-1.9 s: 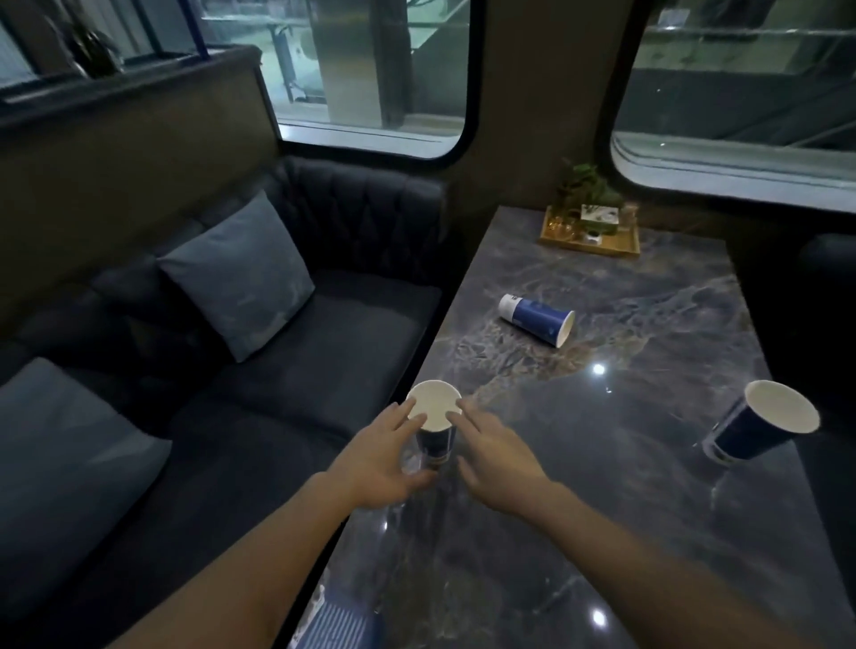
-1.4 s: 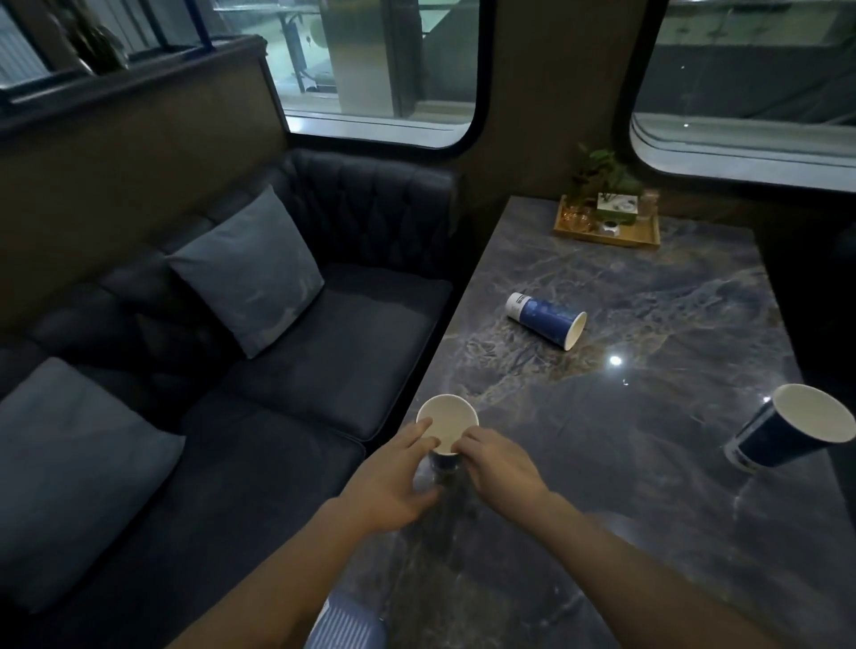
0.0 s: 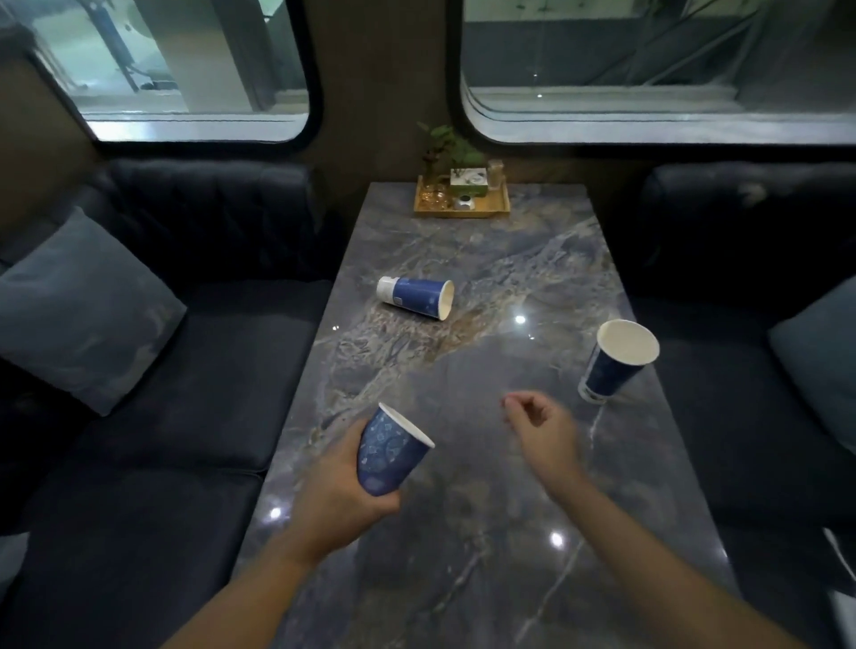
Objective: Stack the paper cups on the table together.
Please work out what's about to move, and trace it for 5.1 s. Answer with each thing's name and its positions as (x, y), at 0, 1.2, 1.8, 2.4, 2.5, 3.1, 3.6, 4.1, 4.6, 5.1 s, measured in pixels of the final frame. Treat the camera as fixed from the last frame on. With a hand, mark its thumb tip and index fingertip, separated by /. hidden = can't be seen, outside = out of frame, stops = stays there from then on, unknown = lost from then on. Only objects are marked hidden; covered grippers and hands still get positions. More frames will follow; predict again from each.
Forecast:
blue paper cup: (389, 452) (417, 460) (398, 482) (412, 484) (414, 486) (420, 493) (406, 477) (379, 427) (352, 433) (349, 445)
blue paper cup: (615, 361) (552, 375) (459, 418) (452, 441) (449, 448) (437, 452) (423, 437) (394, 402) (365, 407) (362, 419)
left hand: (392, 491)/(389, 424) (431, 504)/(421, 436) (404, 525)/(392, 440) (423, 519)/(396, 436) (424, 524)/(399, 441) (434, 530)/(420, 456) (426, 511)/(409, 441) (394, 456)/(378, 406) (369, 457)/(352, 406) (365, 475)/(347, 422)
right hand: (508, 403)/(502, 402) (586, 385)/(575, 378) (504, 416)/(493, 403) (478, 441)/(469, 426) (469, 450)/(459, 434) (437, 460)/(441, 491) (417, 446)/(414, 457) (439, 356)/(434, 364) (425, 303)/(436, 306) (450, 315)/(450, 322)

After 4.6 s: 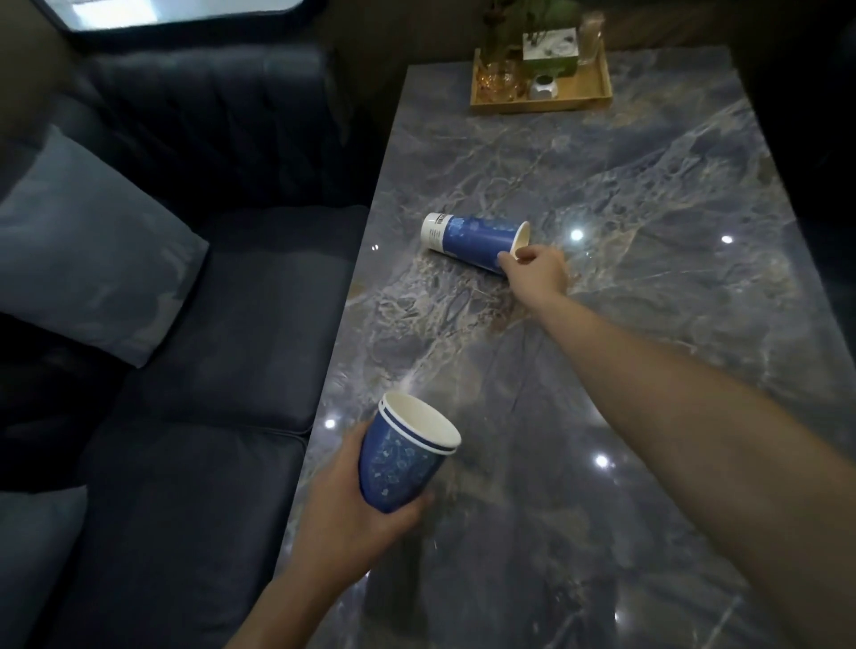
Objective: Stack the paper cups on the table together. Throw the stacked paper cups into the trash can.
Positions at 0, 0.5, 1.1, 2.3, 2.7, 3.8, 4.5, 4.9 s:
blue paper cup: (403, 458) (399, 472) (452, 526) (521, 642) outside outside hidden hidden
blue paper cup: (420, 422) (416, 447) (488, 557) hidden hidden hidden hidden hidden
blue paper cup: (476, 241) (500, 267) (665, 540) outside hidden hidden hidden hidden
left hand: (428, 503)/(401, 432) (425, 537)/(396, 464) outside/(459, 573) outside outside outside unknown
right hand: (498, 251)/(511, 253) (541, 275)/(539, 284) (765, 484)/(758, 484) outside outside unknown

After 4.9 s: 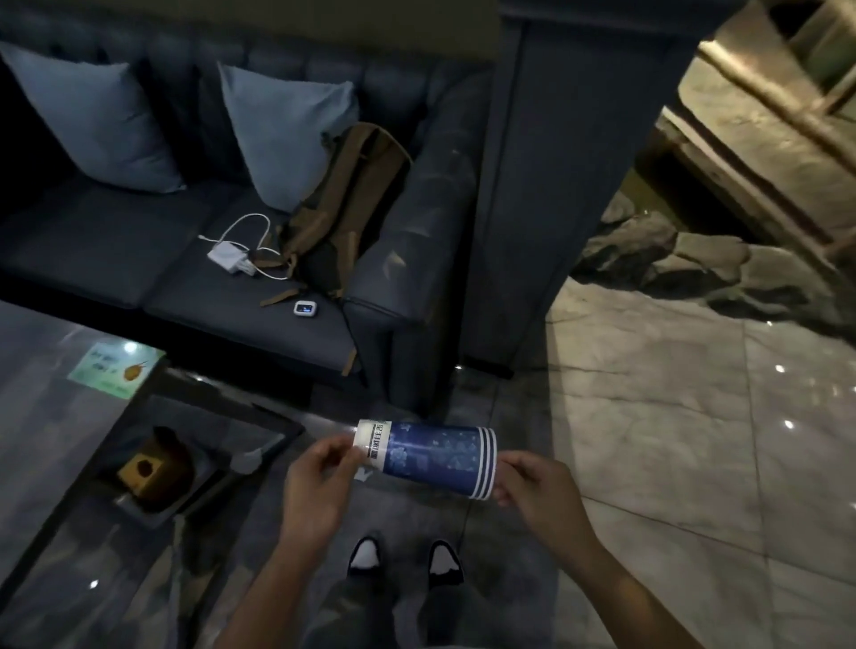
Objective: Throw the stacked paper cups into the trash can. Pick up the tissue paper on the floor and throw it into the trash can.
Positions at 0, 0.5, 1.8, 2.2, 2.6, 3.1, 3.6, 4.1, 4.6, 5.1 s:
left hand: (357, 452)/(363, 444) (382, 446)/(389, 438) (400, 448)/(399, 444) (399, 451)/(399, 448) (382, 473)/(382, 476) (349, 496)/(344, 502) (297, 556)/(289, 570) (257, 550)/(249, 558) (266, 491)/(261, 498) (267, 489)/(261, 496)
right hand: (500, 467)/(487, 464) (488, 472)/(478, 475) (457, 458)/(454, 464) (454, 463)/(449, 469) (442, 475)/(442, 481) (406, 480)/(414, 483) (353, 519)/(362, 522) (311, 510)/(322, 510) (319, 470)/(323, 468) (343, 465)/(345, 466)

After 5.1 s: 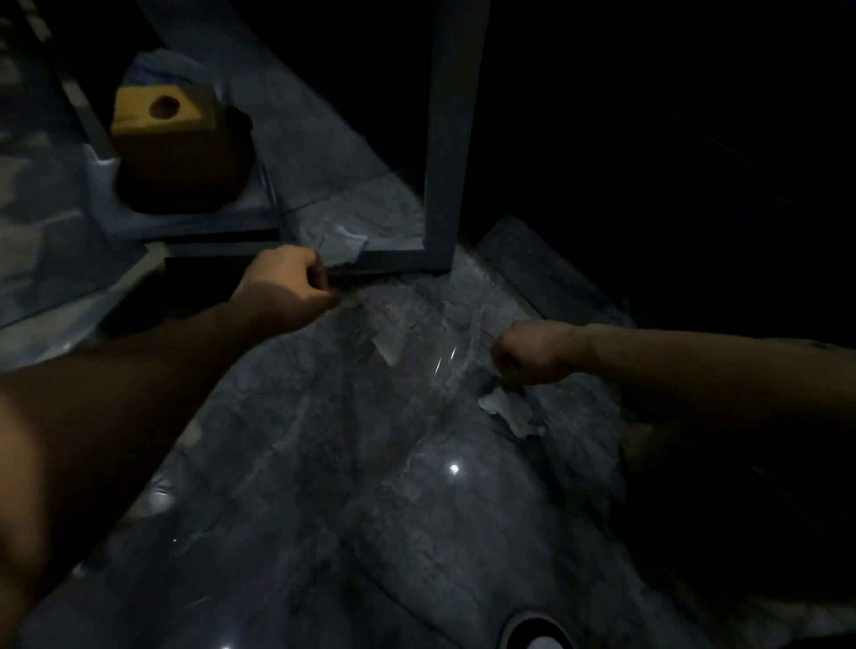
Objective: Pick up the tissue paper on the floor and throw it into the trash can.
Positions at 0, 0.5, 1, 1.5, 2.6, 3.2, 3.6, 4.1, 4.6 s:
crumpled white tissue: (512, 411) (512, 411) (491, 403) (462, 360) hidden (475, 312) (461, 295) (441, 297) (436, 300)
crumpled white tissue: (340, 245) (340, 245) (340, 245) (340, 245) (343, 248) (359, 256) (391, 279) (420, 303) (420, 302)
left hand: (343, 295)/(324, 296) (332, 300)/(321, 299) (344, 304)/(330, 304) (356, 298)/(355, 263) (348, 254)/(329, 240) (344, 255)/(353, 247) (380, 276)/(384, 266) (428, 296)/(422, 284) (432, 297)/(419, 296)
right hand: (507, 372)/(514, 376) (515, 378)/(519, 382) (515, 422)/(509, 417) (482, 372)/(470, 365) (495, 358)/(475, 360) (487, 324)/(455, 307) (449, 317)/(441, 262) (427, 319)/(418, 260) (418, 327)/(406, 282)

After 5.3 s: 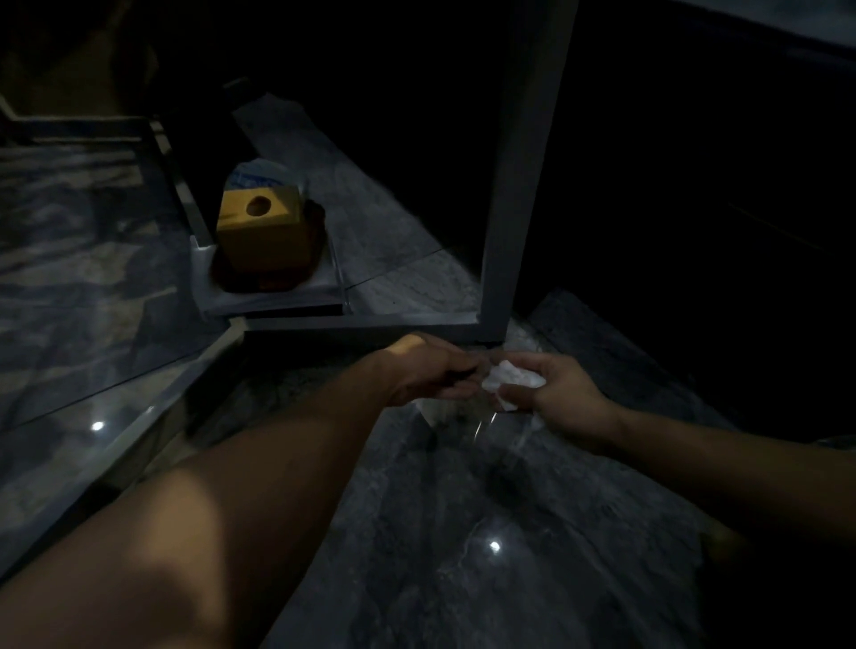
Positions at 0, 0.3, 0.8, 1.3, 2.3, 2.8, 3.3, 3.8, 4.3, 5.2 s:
crumpled white tissue: (514, 381) (514, 391) (484, 398) (448, 415) (435, 438) (426, 449) (460, 429) (530, 414) (555, 413) (608, 407)
crumpled white tissue: hidden hidden hidden (133, 618) (133, 618) (193, 597) (244, 513) (335, 423) (369, 402) (476, 385)
left hand: (477, 362)/(483, 373) (430, 365)/(438, 363) (332, 307)/(356, 348) (229, 351)/(297, 403) (139, 570)/(114, 593) (195, 626)/(178, 604) (242, 518)/(261, 507) (354, 395)/(362, 413) (389, 362)/(396, 400) (492, 351)/(505, 366)
right hand: (501, 390)/(488, 371) (506, 395)/(495, 377) (480, 407)/(468, 383) (445, 427)/(432, 405) (434, 449)/(418, 420) (423, 468)/(417, 431) (458, 443)/(439, 419) (526, 424)/(512, 408) (551, 425)/(534, 400) (603, 419)/(582, 390)

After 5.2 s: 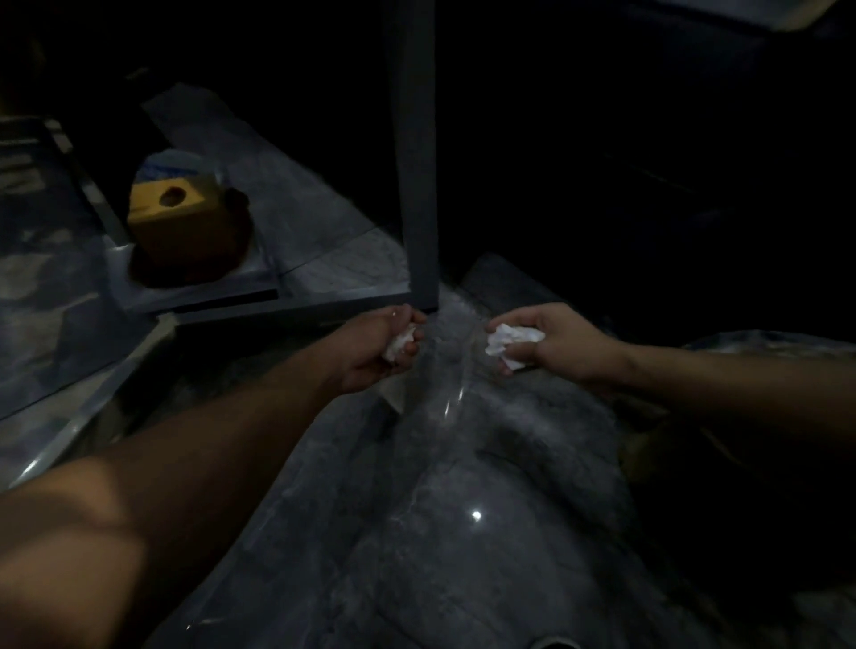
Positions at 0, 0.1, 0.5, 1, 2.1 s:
crumpled white tissue: (514, 344) (532, 331) (691, 283) outside outside
crumpled white tissue: (399, 343) (430, 334) (577, 304) outside (854, 480)
left hand: (410, 309)/(423, 320) (442, 292)/(450, 312) (566, 307)/(602, 289) outside outside
right hand: (512, 356)/(494, 334) (528, 341)/(511, 319) (667, 295)/(667, 260) outside outside

